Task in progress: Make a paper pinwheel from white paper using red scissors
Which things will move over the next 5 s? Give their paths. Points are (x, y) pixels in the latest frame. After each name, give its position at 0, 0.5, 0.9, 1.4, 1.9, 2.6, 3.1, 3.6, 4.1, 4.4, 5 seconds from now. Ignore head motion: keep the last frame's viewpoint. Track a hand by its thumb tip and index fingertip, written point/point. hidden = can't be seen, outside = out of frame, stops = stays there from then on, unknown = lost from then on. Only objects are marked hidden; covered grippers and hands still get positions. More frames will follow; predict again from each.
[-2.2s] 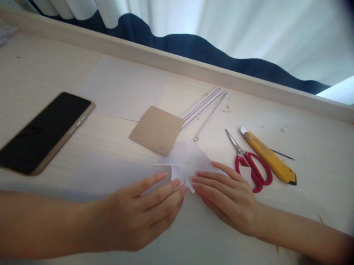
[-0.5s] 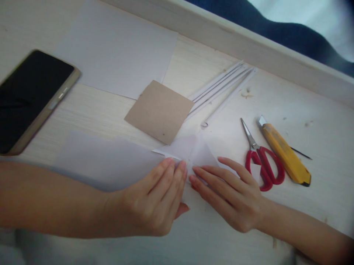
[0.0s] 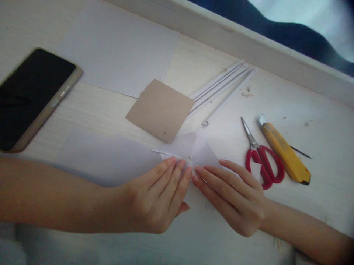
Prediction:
left hand: (187, 209)/(191, 174) (189, 211)/(190, 174) (187, 208)/(189, 174) (187, 205)/(190, 173) (187, 206)/(190, 174) (175, 212)/(171, 162) (178, 225)/(178, 176) (180, 237)/(184, 178) (184, 242)/(185, 177) (182, 240)/(188, 178) (177, 243)/(186, 176)
right hand: (215, 200)/(195, 183) (202, 191)/(194, 179) (202, 190)/(193, 179) (201, 188)/(193, 179) (198, 184)/(192, 166) (195, 198)/(191, 164) stops

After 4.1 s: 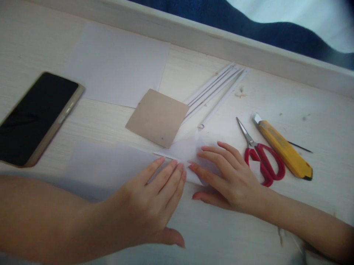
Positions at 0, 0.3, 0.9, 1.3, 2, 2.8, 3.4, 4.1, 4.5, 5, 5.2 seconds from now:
left hand: (186, 243)/(184, 179) (185, 241)/(188, 180) (181, 245)/(186, 179) (182, 246)/(186, 180) (185, 253)/(184, 177) (183, 249)/(185, 178) (183, 248)/(185, 178) (186, 255)/(187, 179) (185, 252)/(189, 180) (183, 258)/(187, 179) (182, 253)/(187, 177)
right hand: (197, 198)/(192, 167) (197, 198)/(192, 168) (197, 199)/(192, 168) (199, 196)/(195, 168) (198, 195)/(193, 170) (199, 186)/(191, 169) (198, 185)/(190, 166) (198, 183)/(190, 167) (198, 185)/(190, 167) (202, 149)/(198, 132) (197, 146)/(194, 133)

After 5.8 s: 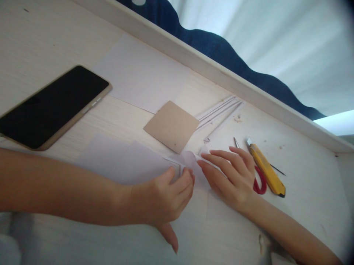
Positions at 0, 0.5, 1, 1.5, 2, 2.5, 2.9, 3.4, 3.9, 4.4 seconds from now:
left hand: (183, 257)/(192, 185) (185, 258)/(192, 184) (185, 256)/(192, 185) (181, 255)/(191, 184) (182, 259)/(191, 184) (182, 259)/(191, 183) (183, 257)/(192, 183) (186, 264)/(192, 185) outside/(194, 183) (176, 242)/(190, 174)
right hand: (206, 170)/(200, 166) (201, 176)/(194, 170) (202, 177)/(193, 164) (201, 166)/(197, 159) (203, 174)/(195, 169) (203, 180)/(192, 171) (210, 182)/(192, 171) (208, 187)/(193, 171) (201, 190)/(193, 170) unknown

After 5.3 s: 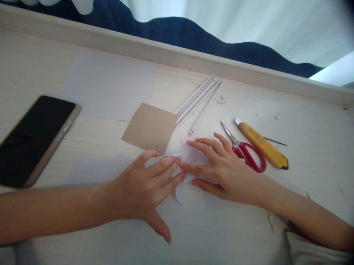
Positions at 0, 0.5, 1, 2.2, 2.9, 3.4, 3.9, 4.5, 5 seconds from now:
left hand: (176, 242)/(183, 175) (180, 240)/(184, 176) (179, 240)/(183, 175) (180, 239)/(183, 175) (176, 239)/(184, 174) (177, 239)/(184, 174) (177, 239)/(184, 174) (175, 240)/(183, 175) (183, 173)/(180, 152)
right hand: (195, 182)/(181, 166) (210, 176)/(196, 161) (221, 167)/(213, 161) (197, 172)/(189, 168) (194, 172)/(186, 167) (195, 172)/(187, 168) (195, 172)/(186, 167) (198, 187)/(187, 168) (197, 189)/(188, 168)

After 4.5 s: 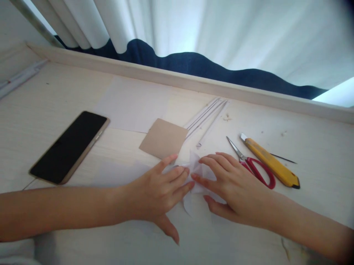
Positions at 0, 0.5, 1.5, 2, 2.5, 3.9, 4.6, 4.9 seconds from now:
white paper pinwheel: (190, 174) (195, 174) (202, 177) (199, 178) (199, 177) (211, 168) (215, 167) (213, 166)
left hand: (185, 245)/(193, 184) (194, 181)/(190, 162) (202, 179)/(191, 178) (199, 176)/(188, 181) (196, 175)/(187, 182) (211, 168)/(211, 168) (216, 172)/(214, 170) (214, 173)/(210, 171)
right hand: (206, 197)/(196, 178) (206, 199)/(198, 178) (208, 202)/(202, 179) (208, 200)/(201, 178) (208, 201)/(200, 176) (237, 205)/(235, 185) (224, 183)/(231, 190) (223, 181)/(227, 185)

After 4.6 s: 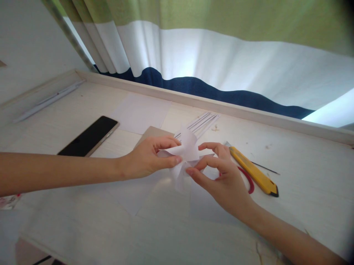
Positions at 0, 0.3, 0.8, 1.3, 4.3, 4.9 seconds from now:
white paper pinwheel: (184, 157) (184, 157) (184, 157) (185, 157) (207, 184) (206, 180)
left hand: (182, 159)/(184, 160) (182, 161)/(183, 161) (182, 160)/(178, 163) (184, 160)/(179, 161) (187, 192)/(201, 189) (185, 196)/(205, 187)
right hand: (191, 170)/(195, 176) (190, 169)/(193, 172) (191, 167)/(194, 171) (193, 167)/(194, 167) (226, 208)/(215, 187) (223, 192)/(222, 181)

